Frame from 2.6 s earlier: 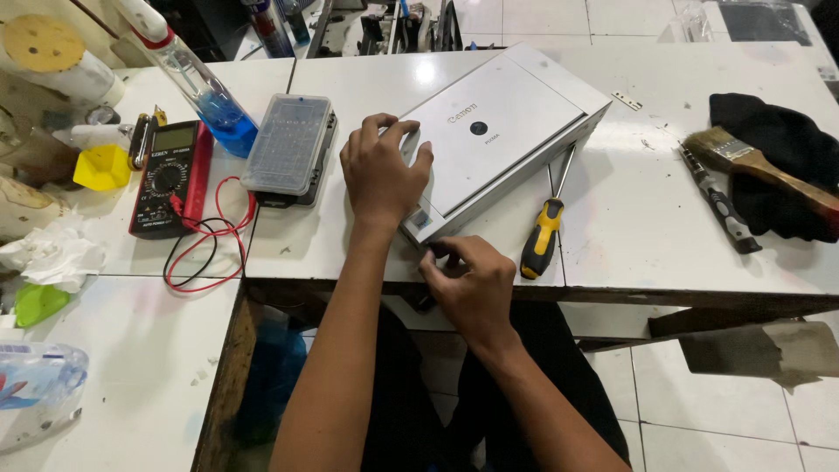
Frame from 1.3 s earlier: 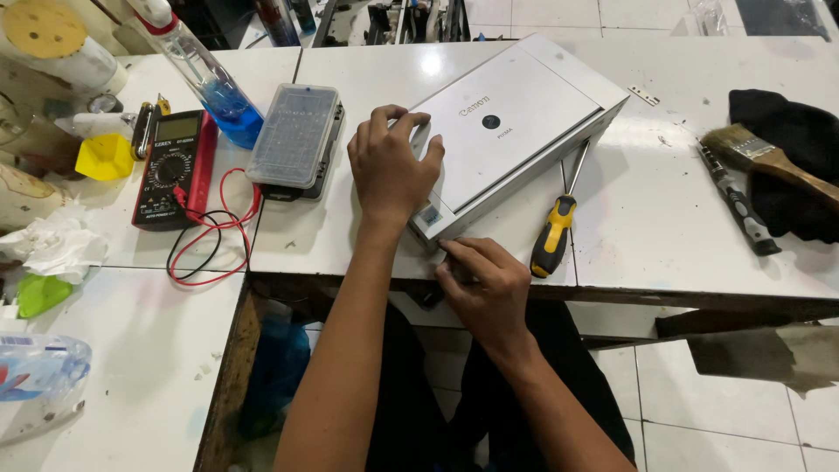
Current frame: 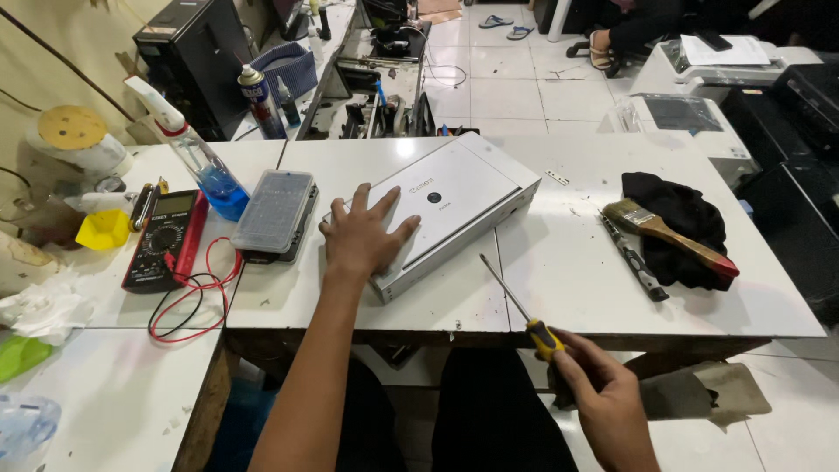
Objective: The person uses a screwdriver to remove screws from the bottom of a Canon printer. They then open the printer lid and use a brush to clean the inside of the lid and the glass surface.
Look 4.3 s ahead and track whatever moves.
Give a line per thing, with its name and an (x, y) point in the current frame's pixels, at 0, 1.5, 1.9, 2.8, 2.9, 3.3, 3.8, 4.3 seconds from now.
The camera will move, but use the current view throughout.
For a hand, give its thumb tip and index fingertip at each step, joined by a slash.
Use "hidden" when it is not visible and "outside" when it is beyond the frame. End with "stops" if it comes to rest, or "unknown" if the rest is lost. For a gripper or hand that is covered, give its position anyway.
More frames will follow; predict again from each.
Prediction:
yellow and black screwdriver: (536, 330) (482, 354) (484, 349) (495, 333) (496, 333) (496, 344) (489, 348) (490, 351)
left hand: (416, 216)/(396, 189) (420, 218)/(378, 193) (421, 219)/(378, 193) (421, 218)/(378, 193) (420, 218)/(377, 193) (424, 210)/(378, 188) stops
right hand: (558, 354)/(549, 330) (495, 372)/(488, 356) (503, 360)/(498, 363) (512, 347)/(502, 352) (518, 351)/(507, 343) (512, 369)/(504, 343) (505, 369)/(496, 346) (513, 370)/(503, 351)

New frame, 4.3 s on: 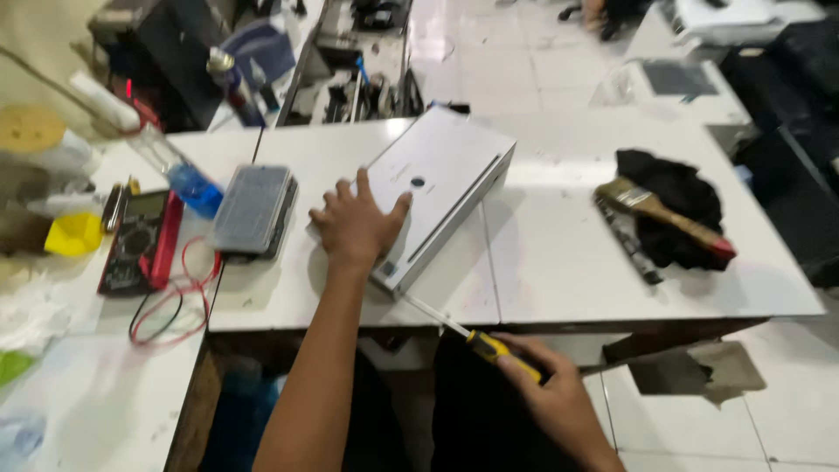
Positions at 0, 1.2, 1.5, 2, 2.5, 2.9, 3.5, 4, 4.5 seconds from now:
yellow and black screwdriver: (477, 341) (476, 340) (476, 343) (477, 335) (482, 327) (484, 323) (486, 310) stops
right hand: (501, 359)/(492, 339) (503, 360)/(493, 344) (504, 362)/(492, 346) (504, 355)/(491, 336) (508, 345)/(498, 325) (509, 341)/(501, 318) (512, 329)/(500, 303) (512, 329)/(501, 302) (515, 323)/(501, 297)

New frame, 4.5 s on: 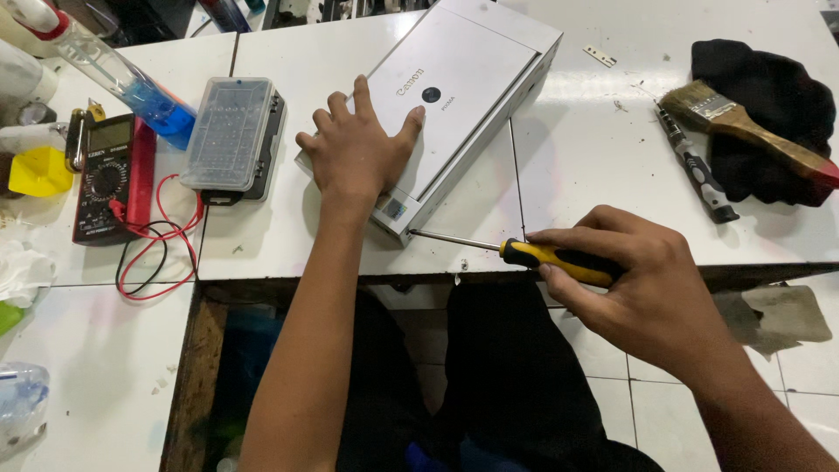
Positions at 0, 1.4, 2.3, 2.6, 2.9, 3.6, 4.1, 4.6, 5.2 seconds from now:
yellow and black screwdriver: (514, 250) (482, 216) (606, 175) stops
right hand: (544, 271)/(528, 240) (501, 238)/(485, 217) (417, 254)/(419, 235) (404, 243)/(413, 230) (404, 239)/(411, 229) stops

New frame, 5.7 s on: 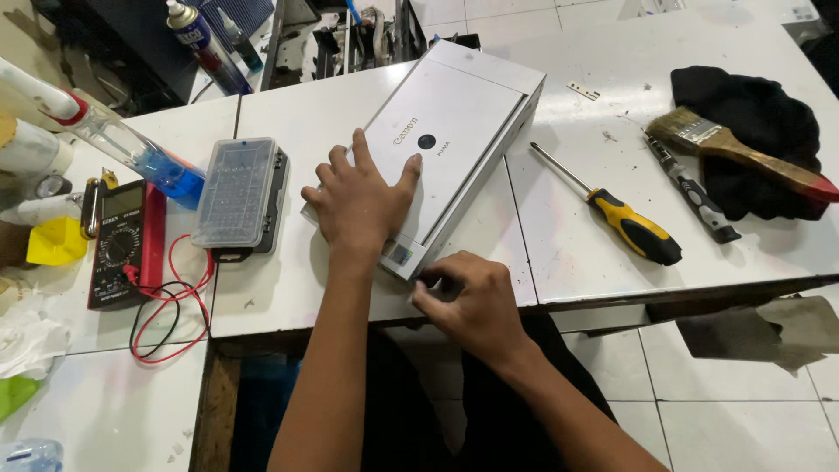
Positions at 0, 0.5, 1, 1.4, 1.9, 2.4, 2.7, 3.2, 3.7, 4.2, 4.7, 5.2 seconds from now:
yellow and black screwdriver: (604, 203) (604, 203) (604, 203) (604, 203) (604, 203) (604, 203) (604, 203) (604, 203) (632, 253) (588, 395) (576, 403) (540, 434)
small screw: hidden hidden hidden hidden (440, 286) (499, 374) (535, 412) (500, 406) (434, 353) (441, 342) (446, 369) (452, 378)
left hand: (417, 152)/(356, 137) (418, 151)/(357, 138) (419, 151)/(356, 138) (419, 150)/(357, 137) (421, 152)/(357, 138) (464, 336)/(466, 318) (548, 426)/(549, 407) (499, 400)/(499, 407) (430, 359)/(435, 354) (424, 346)/(432, 340) (440, 369)/(442, 365) (449, 374)/(455, 380)
right hand: (415, 282)/(422, 280) (414, 282)/(419, 274) (413, 281)/(417, 275) (416, 281)/(421, 278) (437, 291)/(442, 288) (498, 378)/(506, 375) (528, 423)/(524, 413) (563, 346)/(565, 345) (638, 276)/(625, 251) (592, 423)/(582, 383) (582, 430)/(578, 387) (557, 447)/(531, 432)

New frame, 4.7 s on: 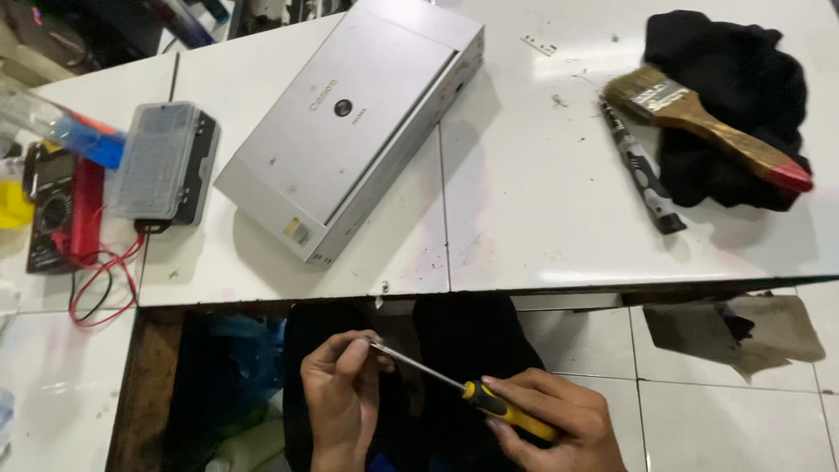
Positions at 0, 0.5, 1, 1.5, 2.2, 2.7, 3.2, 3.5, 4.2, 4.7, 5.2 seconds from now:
yellow and black screwdriver: (475, 393) (459, 415) (442, 413) (442, 417) (448, 402) (423, 333) (408, 321) (405, 322) (403, 325) stops
small screw: (371, 344) (365, 356) (357, 344) (352, 350) (365, 336) (340, 271) (327, 263) stops
left hand: (365, 344)/(368, 339) (361, 352)/(370, 358) (353, 339)/(365, 340) (349, 348)/(360, 348) (363, 344)/(375, 335) (295, 300)/(304, 303) (221, 165)/(220, 151) (250, 170)/(232, 147) (254, 169)/(233, 146) (255, 168)/(235, 146) (254, 168)/(241, 147)
right hand: (485, 420)/(483, 376) (476, 429)/(457, 411) (447, 437)/(441, 397) (450, 435)/(436, 403) (451, 424)/(452, 387) (428, 359)/(431, 321) (415, 344)/(417, 309) (413, 343)/(413, 310) (419, 335)/(417, 322) (424, 347)/(409, 330) (400, 377)/(412, 324)

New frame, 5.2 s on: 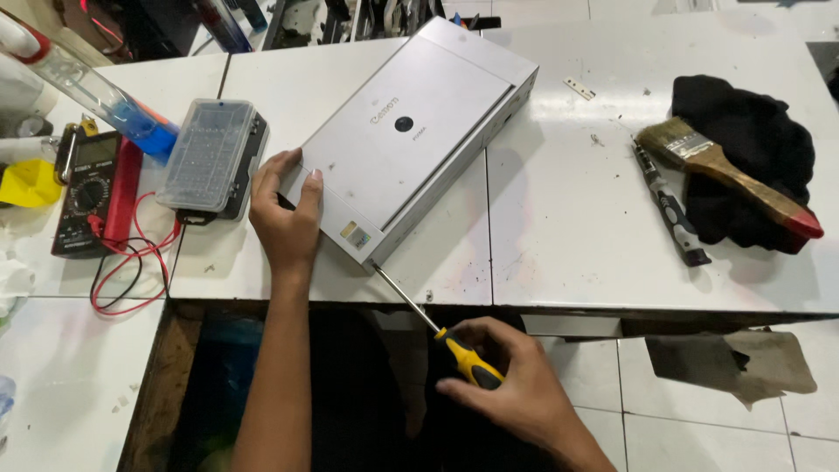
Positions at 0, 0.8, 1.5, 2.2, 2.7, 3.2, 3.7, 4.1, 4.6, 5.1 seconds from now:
yellow and black screwdriver: (444, 337) (452, 331) (459, 326) (461, 325) (456, 331) (453, 333) (458, 323) (454, 317) (434, 335) (436, 338)
silver Canon printer: (410, 139) (411, 139) (413, 138) (413, 136) (416, 135) (414, 137) (417, 138) (424, 131) (434, 138) (437, 140)
left hand: (312, 173)/(299, 153) (310, 175)/(304, 155) (311, 176)/(305, 156) (310, 176)/(305, 155) (311, 174)/(307, 154) (311, 176)/(306, 155) (325, 165)/(311, 154) (363, 125)/(334, 109) (370, 125)/(343, 114) (371, 126)/(344, 116)
right hand: (440, 385)/(450, 335) (456, 383)/(478, 340) (473, 347)/(479, 327) (469, 361)/(479, 330) (482, 336)/(470, 356) (454, 375)/(461, 334) (466, 359)/(480, 335) (477, 328)/(462, 330) (445, 357)/(432, 355) (444, 374)/(451, 337)

